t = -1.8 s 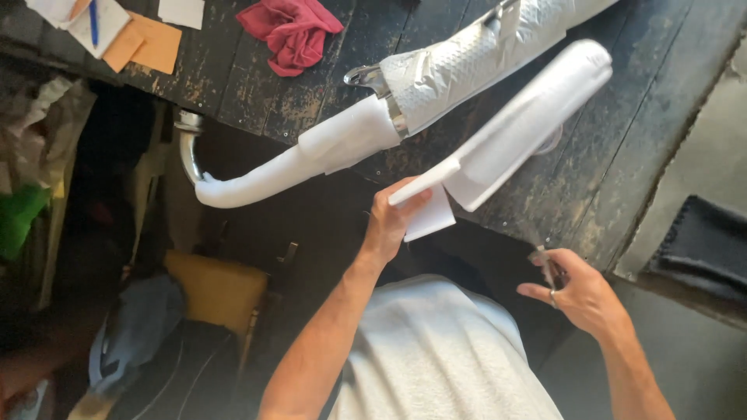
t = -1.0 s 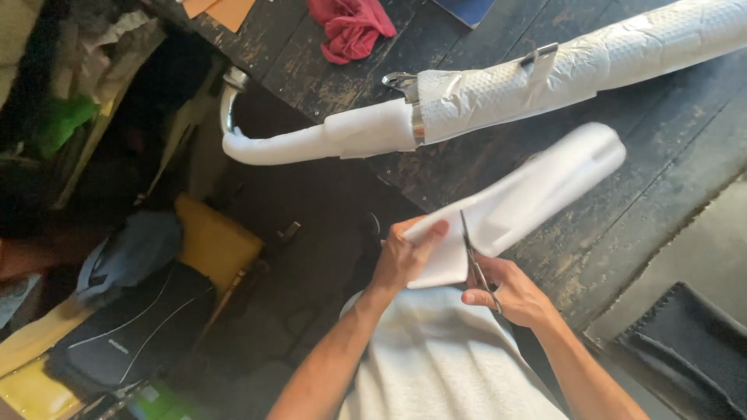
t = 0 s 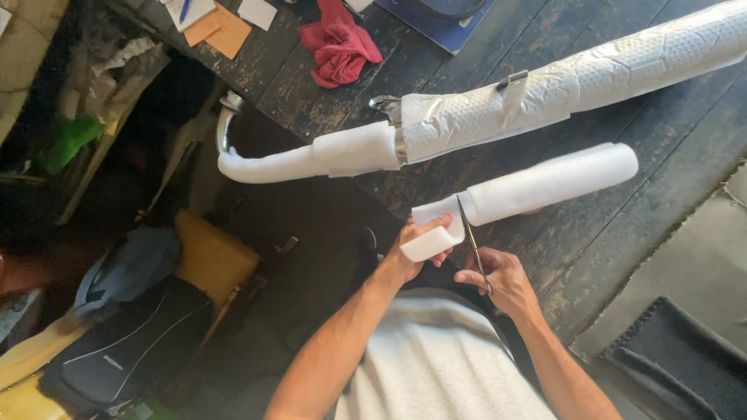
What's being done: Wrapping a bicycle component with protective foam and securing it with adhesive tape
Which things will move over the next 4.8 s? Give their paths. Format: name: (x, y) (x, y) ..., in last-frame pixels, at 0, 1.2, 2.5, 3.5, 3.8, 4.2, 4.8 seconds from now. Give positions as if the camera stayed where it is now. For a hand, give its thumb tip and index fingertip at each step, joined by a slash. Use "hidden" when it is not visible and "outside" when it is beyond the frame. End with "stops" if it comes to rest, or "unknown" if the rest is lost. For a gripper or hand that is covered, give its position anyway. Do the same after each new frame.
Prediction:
metal scissors: (474, 246) (469, 217) (463, 200) stops
long white foam sleeve: (551, 183) (58, 73) stops
short white foam piece: (434, 230) (426, 228) (222, 159) (243, 139) (243, 141) (232, 133) (233, 129)
left hand: (451, 216)/(452, 232) (444, 221)/(441, 237) (180, 175)/(169, 157) (225, 133)/(237, 129) (230, 149)/(232, 127) (195, 130)/(207, 115) (211, 113)/(235, 118)
right hand: (453, 277)/(467, 272) (445, 243)/(463, 241) (243, 155)/(242, 141) (236, 123)/(255, 133) (243, 125)/(261, 135) (250, 135)/(272, 142) (235, 124)/(251, 134)

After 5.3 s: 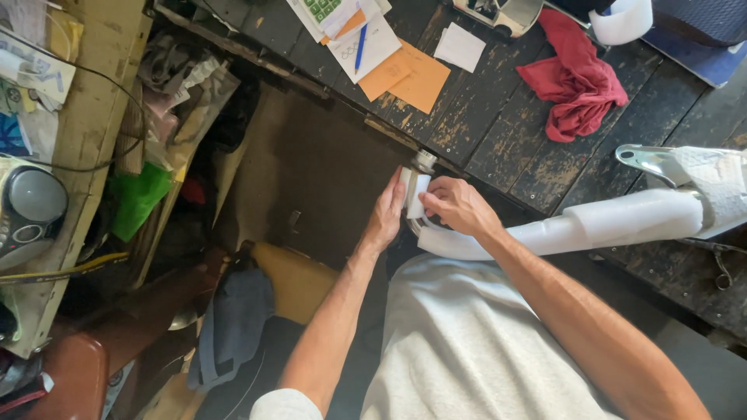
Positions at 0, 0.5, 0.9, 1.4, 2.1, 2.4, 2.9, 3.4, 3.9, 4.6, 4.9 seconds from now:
short white foam piece: (416, 194) (414, 192) (415, 192) (416, 191) (415, 190) (414, 186) (419, 186) (420, 188) (371, 162) (394, 173) (412, 191)
left hand: (400, 183)/(402, 167) (403, 186)/(401, 164) (404, 185)/(402, 163) (398, 186)/(395, 170) (410, 209)/(393, 166) (418, 196)/(393, 166) (416, 192)/(394, 167) (412, 191)/(408, 180) (378, 165)/(378, 160) (395, 175)/(389, 174) (403, 189)/(396, 170)
right hand: (420, 193)/(426, 195) (404, 187)/(420, 185) (403, 185)/(418, 182) (410, 186)/(422, 188) (404, 185)/(423, 198) (405, 186)/(423, 196) (543, 277)/(531, 264) (572, 334)/(567, 329) (511, 385)/(504, 383) (525, 382)/(520, 376) (591, 319)/(592, 311)

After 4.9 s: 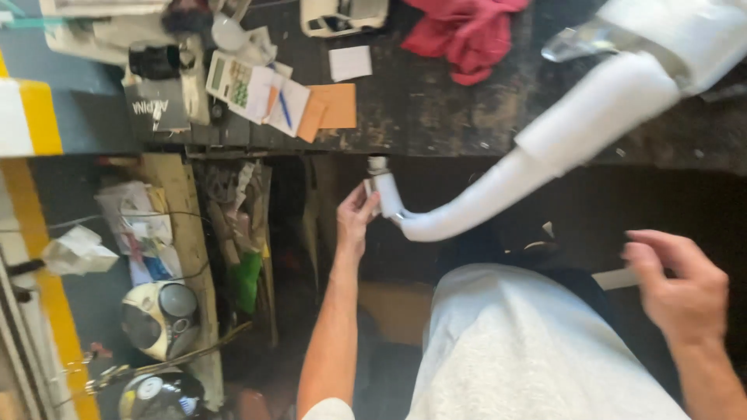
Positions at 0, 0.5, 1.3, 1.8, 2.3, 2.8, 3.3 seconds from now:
short white foam piece: (385, 194) (373, 193) (382, 197) (380, 189) (556, 67) outside outside
left hand: (376, 196)/(371, 181) (369, 198)/(361, 183) (386, 194)/(389, 193) (387, 201)/(381, 186) (352, 201)/(367, 197) (396, 258)/(390, 255) (549, 200)/(534, 156)
right hand: (632, 249)/(630, 238) (417, 245)/(417, 216) (384, 225)/(413, 199) (411, 191)/(427, 181) (632, 94)/(620, 97) outside outside

